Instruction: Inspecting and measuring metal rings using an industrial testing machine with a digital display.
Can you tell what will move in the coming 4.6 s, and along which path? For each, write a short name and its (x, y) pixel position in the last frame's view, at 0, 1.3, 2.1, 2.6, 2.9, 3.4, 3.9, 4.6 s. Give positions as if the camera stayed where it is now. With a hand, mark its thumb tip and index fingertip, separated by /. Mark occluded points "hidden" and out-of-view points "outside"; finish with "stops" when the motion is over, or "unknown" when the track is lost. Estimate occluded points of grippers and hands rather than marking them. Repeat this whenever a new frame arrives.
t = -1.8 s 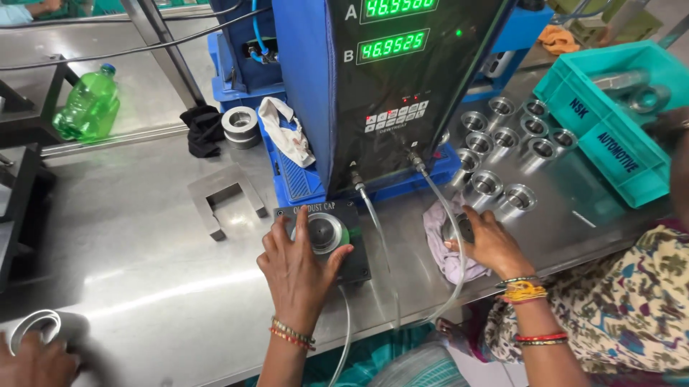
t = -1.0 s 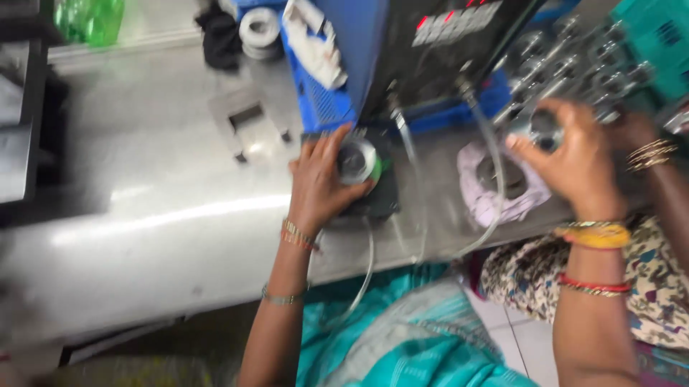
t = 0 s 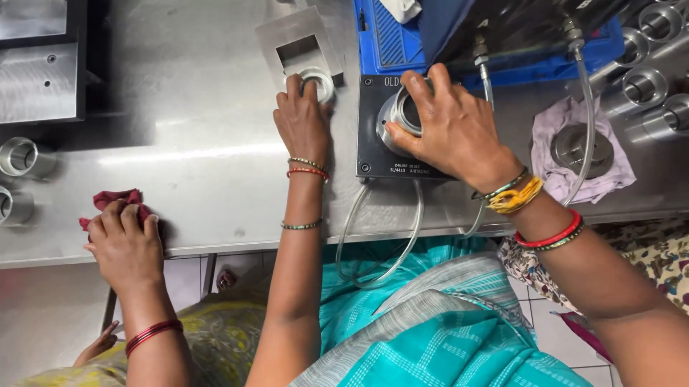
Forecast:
shiny metal ring: (313, 86) (239, 161) stops
shiny metal ring: (411, 110) (422, 116) (423, 104) (423, 108) (427, 97) (428, 115) (432, 119) (430, 124)
left hand: (329, 111)/(315, 90) (403, 81)/(397, 78) (414, 87)/(401, 87) (414, 91)/(396, 90) (404, 86)/(403, 81) (377, 98)/(363, 80) (434, 122)/(399, 90) (446, 149)/(399, 77)
right hand: (391, 131)/(407, 79) (386, 135)/(416, 73) (428, 100)/(420, 90) (423, 101)/(422, 91) (421, 105)/(431, 69) (394, 139)/(429, 61) (446, 177)/(461, 125) (558, 154)/(555, 140)

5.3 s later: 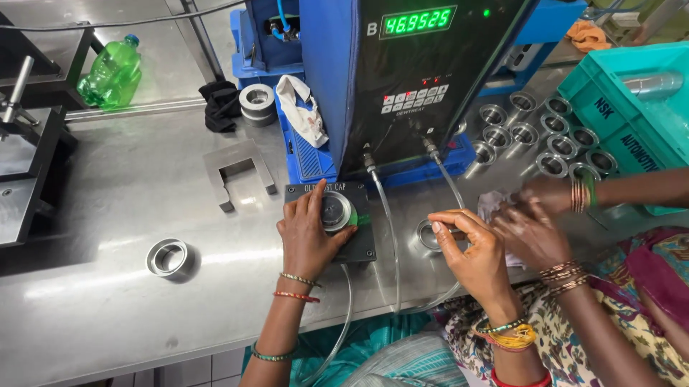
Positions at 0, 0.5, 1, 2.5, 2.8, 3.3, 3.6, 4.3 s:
shiny metal ring: (334, 211) (254, 169) (251, 192) (165, 228) stops
shiny metal ring: (434, 233) (441, 225) (403, 248) (322, 205) (328, 205) stops
shiny metal ring: hidden hidden hidden hidden hidden (436, 228) (445, 236) (414, 260)
left hand: (354, 233)/(320, 181) (310, 170)/(264, 135) (281, 206)/(270, 197) (225, 229)/(216, 212) (284, 209)/(269, 200) (366, 247)/(349, 262) (336, 236)/(322, 260) (354, 224)/(318, 182)
right hand: (436, 226)/(433, 216) (425, 244)/(430, 229) (394, 268)/(406, 239) (316, 227)/(327, 181) (406, 182)/(412, 171) (450, 229)/(441, 228) (414, 236)/(408, 234) (448, 200)/(431, 196)

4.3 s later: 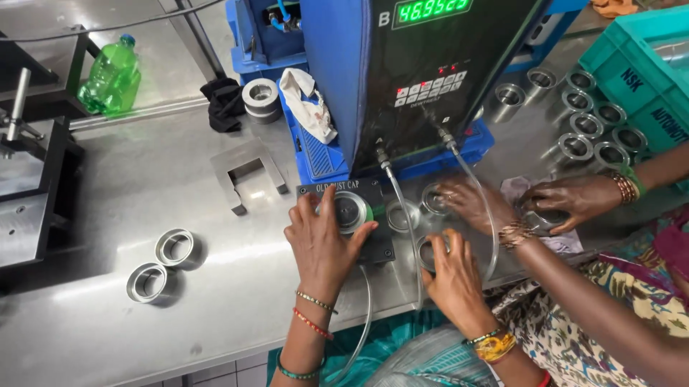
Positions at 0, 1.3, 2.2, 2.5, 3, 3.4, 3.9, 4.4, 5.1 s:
shiny metal ring: (344, 211) (267, 206) (261, 175) (259, 198) (214, 251) stops
shiny metal ring: (433, 253) (349, 201) (345, 203) (345, 203) (345, 203) (355, 206) (348, 205) (338, 202) (514, 86)
shiny metal ring: hidden hidden (421, 231) (421, 231) (438, 228) (437, 246) (440, 240) stops
left hand: (372, 224)/(331, 184) (295, 216)/(258, 184) (268, 189)/(274, 182) (284, 205)/(263, 206) (282, 226)/(269, 191) (373, 212)/(344, 171) (379, 231)/(330, 179) (306, 231)/(286, 212) (283, 262)/(272, 247)
right hand: (466, 189)/(447, 186) (345, 226)/(339, 178) (412, 233)/(411, 212) (461, 199)/(465, 195) (428, 242)/(444, 206) (423, 260)/(438, 222) (425, 259)/(437, 214) (327, 225)/(335, 172) (492, 103)/(519, 70)

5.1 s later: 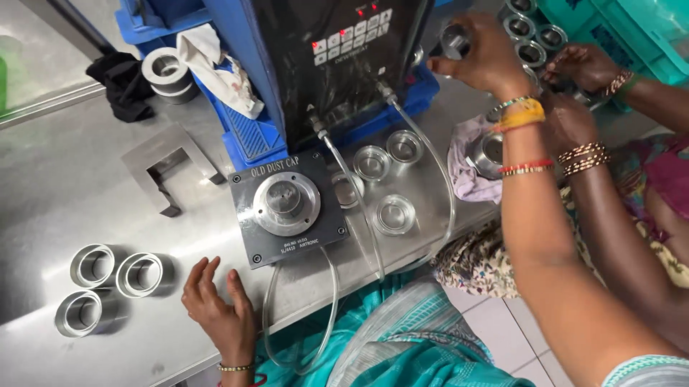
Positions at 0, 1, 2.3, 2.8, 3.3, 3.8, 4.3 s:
shiny metal ring: (394, 214) (394, 214) (394, 214) (394, 214) (394, 214) (400, 212) (319, 188)
left hand: (231, 276)/(215, 261) (248, 278)/(242, 266) (250, 285)/(251, 275) (246, 290)/(247, 279) (246, 284)/(246, 269) (247, 278)/(250, 266) (252, 276)/(253, 264)
right hand: (435, 63)/(459, 21) (296, 69)/(283, 55) (318, 112)/(309, 101) unknown

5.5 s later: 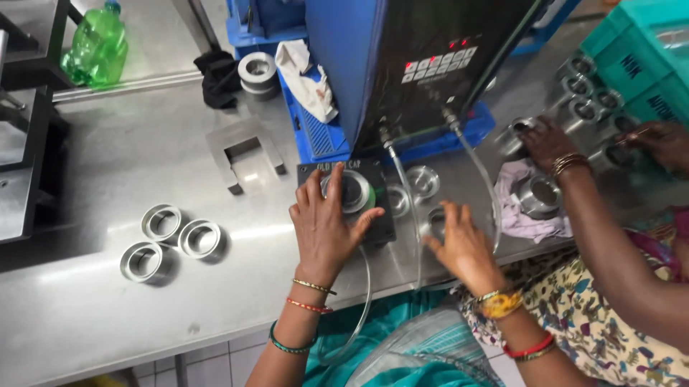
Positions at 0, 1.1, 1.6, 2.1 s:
shiny metal ring: (348, 191) (349, 189) (349, 177) (269, 192)
shiny metal ring: (437, 224) (427, 227) (432, 178) (352, 181)
left hand: (381, 208)/(338, 163) (374, 207)/(344, 163) (367, 204)/(343, 142) (292, 205)/(260, 170)
right hand: (429, 233)/(448, 203) (409, 247)/(421, 207) (412, 202)/(428, 152) (340, 209)/(335, 163)

